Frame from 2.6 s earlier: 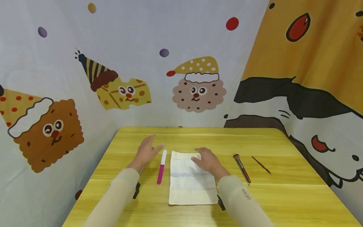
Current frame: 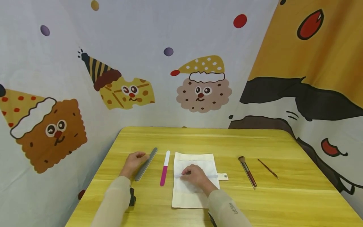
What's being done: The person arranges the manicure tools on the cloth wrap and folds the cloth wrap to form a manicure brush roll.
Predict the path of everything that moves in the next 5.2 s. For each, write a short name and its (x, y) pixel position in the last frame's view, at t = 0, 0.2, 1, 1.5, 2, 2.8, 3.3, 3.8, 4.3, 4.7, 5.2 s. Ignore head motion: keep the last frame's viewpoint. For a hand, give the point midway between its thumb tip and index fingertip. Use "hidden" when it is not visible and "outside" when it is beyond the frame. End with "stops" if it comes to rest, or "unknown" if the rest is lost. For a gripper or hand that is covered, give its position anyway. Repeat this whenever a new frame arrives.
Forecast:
gray nail file: (146, 164) (146, 164) (146, 165) (147, 160) (153, 156) (170, 152) (175, 157) (176, 162) (177, 163) (176, 163) (178, 169)
left hand: (147, 156) (148, 157) (151, 159) (151, 155) (156, 149) (169, 145) (175, 150) (177, 155) (175, 147) (176, 147) (177, 152)

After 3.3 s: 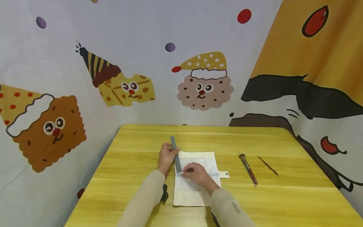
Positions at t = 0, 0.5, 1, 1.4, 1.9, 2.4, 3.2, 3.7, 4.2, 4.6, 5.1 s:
gray nail file: (176, 154) (177, 160) (178, 161) (178, 161) (179, 167) (179, 169) (180, 172) stops
left hand: (176, 147) (178, 152) (176, 145) (177, 145) (178, 150) (179, 153) (180, 155) (182, 158) (184, 158) (176, 152) (170, 153)
right hand: (183, 175) (183, 175) (183, 175) (184, 175) (185, 173) (184, 172) (185, 195) (185, 191) (184, 189) (188, 179) (193, 175)

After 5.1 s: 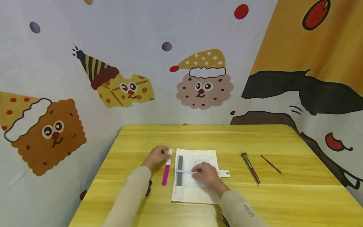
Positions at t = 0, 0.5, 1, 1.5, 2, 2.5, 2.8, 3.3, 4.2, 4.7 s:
pink and white nail file: (167, 167) (167, 167) (159, 164) (158, 162) (159, 163) (170, 156) (181, 151) (184, 153) (188, 170) (188, 173)
left hand: (171, 153) (172, 154) (167, 154) (170, 156) (168, 151) (170, 138) (179, 133) (183, 138) (188, 153) (188, 159)

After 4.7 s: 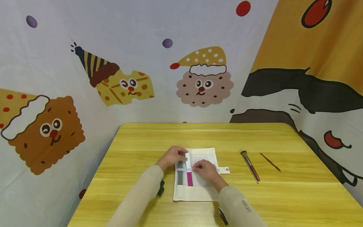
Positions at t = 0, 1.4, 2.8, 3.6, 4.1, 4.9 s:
pink and white nail file: (189, 171) (191, 179) stops
fluffy brush with dark red handle: (250, 165) (251, 166) (203, 153) (198, 168) (198, 173) (197, 177)
left hand: (189, 157) (196, 171) (196, 172) (196, 170) stops
right hand: (194, 170) (249, 161) (206, 142) (197, 158) (198, 163) (225, 152)

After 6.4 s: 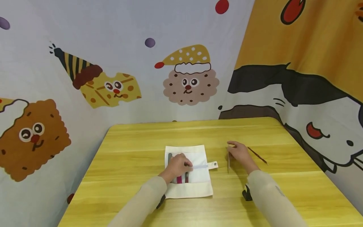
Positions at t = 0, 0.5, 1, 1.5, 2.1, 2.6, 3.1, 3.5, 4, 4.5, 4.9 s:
thin metal cuticle pusher: (229, 159) (200, 151) (195, 158) (193, 169) (194, 173) (194, 176) stops
slim dark red nail brush: (258, 155) (258, 155) (258, 155) (258, 155) (258, 155) (258, 155) (258, 155) (258, 154) (253, 152) (226, 142) (209, 142)
right hand: (229, 145) (204, 141) (196, 147) (194, 158) (194, 163) (199, 155) unknown

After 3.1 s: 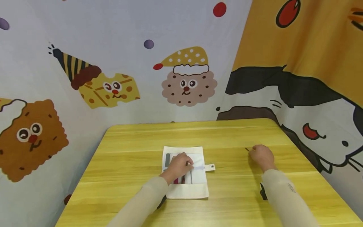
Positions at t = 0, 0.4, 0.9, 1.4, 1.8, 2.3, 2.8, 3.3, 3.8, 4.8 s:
slim dark red nail brush: (254, 155) (255, 155) (250, 153) (223, 143) (207, 143) (199, 152) (199, 156) (198, 156) (198, 156) (197, 172)

